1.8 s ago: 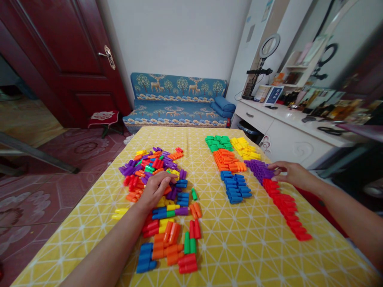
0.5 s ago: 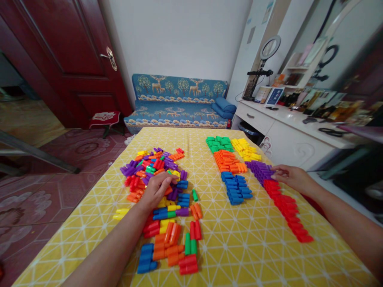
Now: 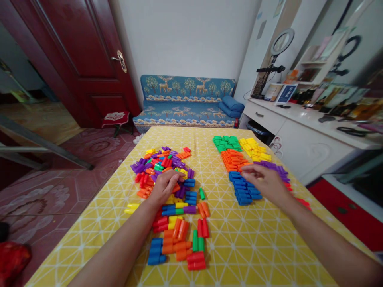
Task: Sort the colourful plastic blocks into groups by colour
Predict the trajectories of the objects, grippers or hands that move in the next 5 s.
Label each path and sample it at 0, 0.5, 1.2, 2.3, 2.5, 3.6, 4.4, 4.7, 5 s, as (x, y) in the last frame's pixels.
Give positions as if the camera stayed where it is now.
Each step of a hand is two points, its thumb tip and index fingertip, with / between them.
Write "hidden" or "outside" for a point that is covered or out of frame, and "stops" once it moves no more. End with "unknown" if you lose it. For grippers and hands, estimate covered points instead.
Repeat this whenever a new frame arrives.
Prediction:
orange plastic block: (183, 155) (183, 155) (183, 155) (190, 159) (191, 160) (186, 171) (183, 171) (186, 173) (191, 176)
red plastic block: (187, 150) (187, 150) (187, 150) (192, 153) (194, 154) (193, 170) (198, 175) (198, 191) (198, 191)
left hand: (178, 175)/(185, 177) (169, 166)/(172, 163) (173, 169)/(174, 163) unknown
right hand: (244, 175)/(242, 171) (186, 180)/(187, 170) (196, 171)/(192, 170) (201, 168)/(194, 169) (198, 169)/(195, 166) (193, 176)/(193, 170) (196, 177)/(195, 177) (192, 178)/(192, 177) (192, 178)/(192, 171)

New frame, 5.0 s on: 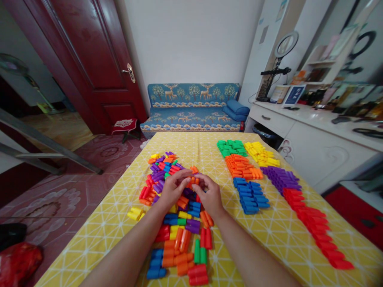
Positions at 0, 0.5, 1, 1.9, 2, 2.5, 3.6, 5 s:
orange plastic block: (193, 182) (197, 178) (193, 183) (222, 162) (232, 159) (251, 162) (248, 163) (245, 156)
right hand: (194, 184)/(195, 177) (201, 178)/(201, 181) (196, 187)/(194, 175) (212, 170)/(214, 165) (237, 158)/(233, 159) (255, 155)/(251, 163) (253, 155)/(248, 164) (246, 146)/(245, 154)

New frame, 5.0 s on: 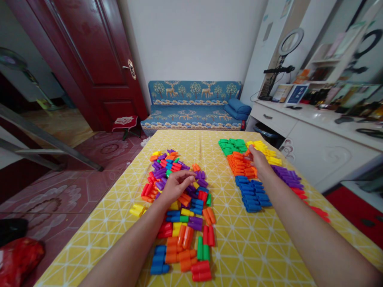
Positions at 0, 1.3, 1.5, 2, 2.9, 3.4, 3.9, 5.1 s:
red plastic block: hidden hidden hidden hidden hidden (195, 187) (195, 186) (205, 183)
left hand: (194, 177)/(196, 176) (194, 177)/(196, 176) (194, 177)/(195, 176) (168, 157)/(173, 156) (192, 183)/(193, 174) (196, 182)/(197, 172) (194, 178)/(196, 172) (200, 186)/(202, 180)
right hand: (249, 144)/(247, 152) (253, 169)/(247, 161) (248, 163)/(245, 157) (202, 183)/(203, 176) (197, 193)/(198, 174) (199, 190)/(196, 177) (199, 189)/(198, 183) (203, 186)/(205, 180)

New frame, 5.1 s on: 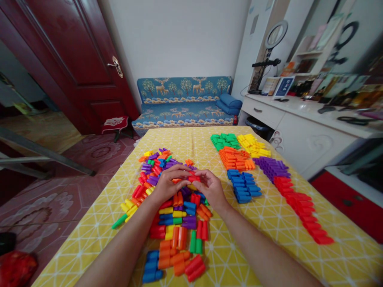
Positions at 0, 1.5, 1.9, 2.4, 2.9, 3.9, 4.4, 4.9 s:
red plastic block: (194, 179) (297, 189) (290, 190) (290, 190) hidden hidden hidden hidden
left hand: (191, 182)/(193, 177) (191, 183)/(193, 183) (191, 183)/(193, 183) (186, 180)/(188, 167) (181, 183)/(191, 167) (171, 165)/(177, 170) (178, 168)/(180, 169) (179, 172)/(184, 167)
right hand: (194, 182)/(196, 176) (297, 190)/(298, 183) (299, 194)/(291, 185) (210, 195)/(202, 182) (185, 176)/(184, 169) (185, 177)/(183, 173) (183, 180)/(179, 175) (184, 173)/(180, 168)

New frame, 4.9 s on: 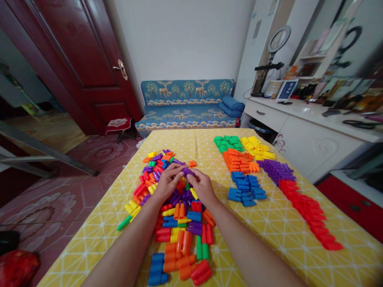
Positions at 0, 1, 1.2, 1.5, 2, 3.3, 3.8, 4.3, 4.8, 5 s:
purple plastic block: (188, 171) (201, 170) (239, 162) (281, 161) (278, 162) (277, 164) (277, 164) hidden hidden hidden
purple plastic block: hidden hidden hidden hidden hidden hidden hidden (193, 184) (193, 175) (187, 175)
blue plastic block: (235, 195) (235, 195) (235, 195) (235, 195) (235, 195) (243, 191) (245, 193) (243, 190) (243, 190) hidden
left hand: (184, 173)/(189, 168) (184, 174)/(188, 172) (185, 174)/(187, 172) (185, 174)/(188, 172) (185, 173)/(187, 172) (184, 174)/(187, 173) (184, 174)/(187, 173) (184, 174)/(187, 173) (190, 180)/(190, 172) (188, 179)/(190, 173)
right hand: (188, 174)/(185, 169) (197, 175)/(201, 165) (236, 170)/(239, 157) (283, 170)/(276, 159) (282, 168)/(273, 161) (245, 196)/(238, 181) (252, 199)/(245, 188) (199, 185)/(196, 179) (193, 179)/(196, 175) (190, 181)/(192, 175)

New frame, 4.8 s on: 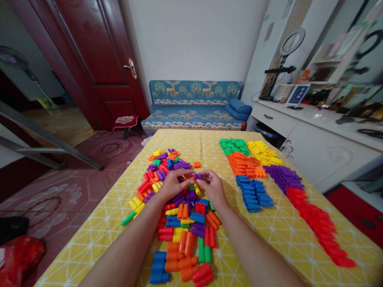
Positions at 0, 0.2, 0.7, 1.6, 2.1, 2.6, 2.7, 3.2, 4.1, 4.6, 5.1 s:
purple plastic block: (198, 176) (192, 175) (205, 170) (195, 178) (226, 167) (319, 175) (312, 177) (301, 177) stops
yellow plastic block: (197, 189) (197, 189) (197, 189) (197, 189) (197, 189) (197, 189) (197, 189) (197, 189) (197, 189) (205, 189) (203, 185)
left hand: (194, 181)/(195, 172) (193, 180)/(195, 173) (191, 177)/(196, 172) (191, 179)/(193, 178) (189, 176)/(190, 175) (190, 177)/(191, 176) (189, 177)/(190, 175) (189, 176)/(190, 175) (189, 176)/(190, 175) (192, 179)/(193, 178) (197, 188)/(198, 183)
right hand: (198, 180)/(200, 176) (195, 182)/(196, 176) (204, 173)/(205, 172) (195, 181)/(193, 178) (217, 173)/(218, 165) (312, 179)/(317, 175) (307, 181)/(312, 175) (298, 182)/(297, 176) (260, 172)/(256, 168) (206, 193)/(200, 184) (200, 188)/(201, 185)

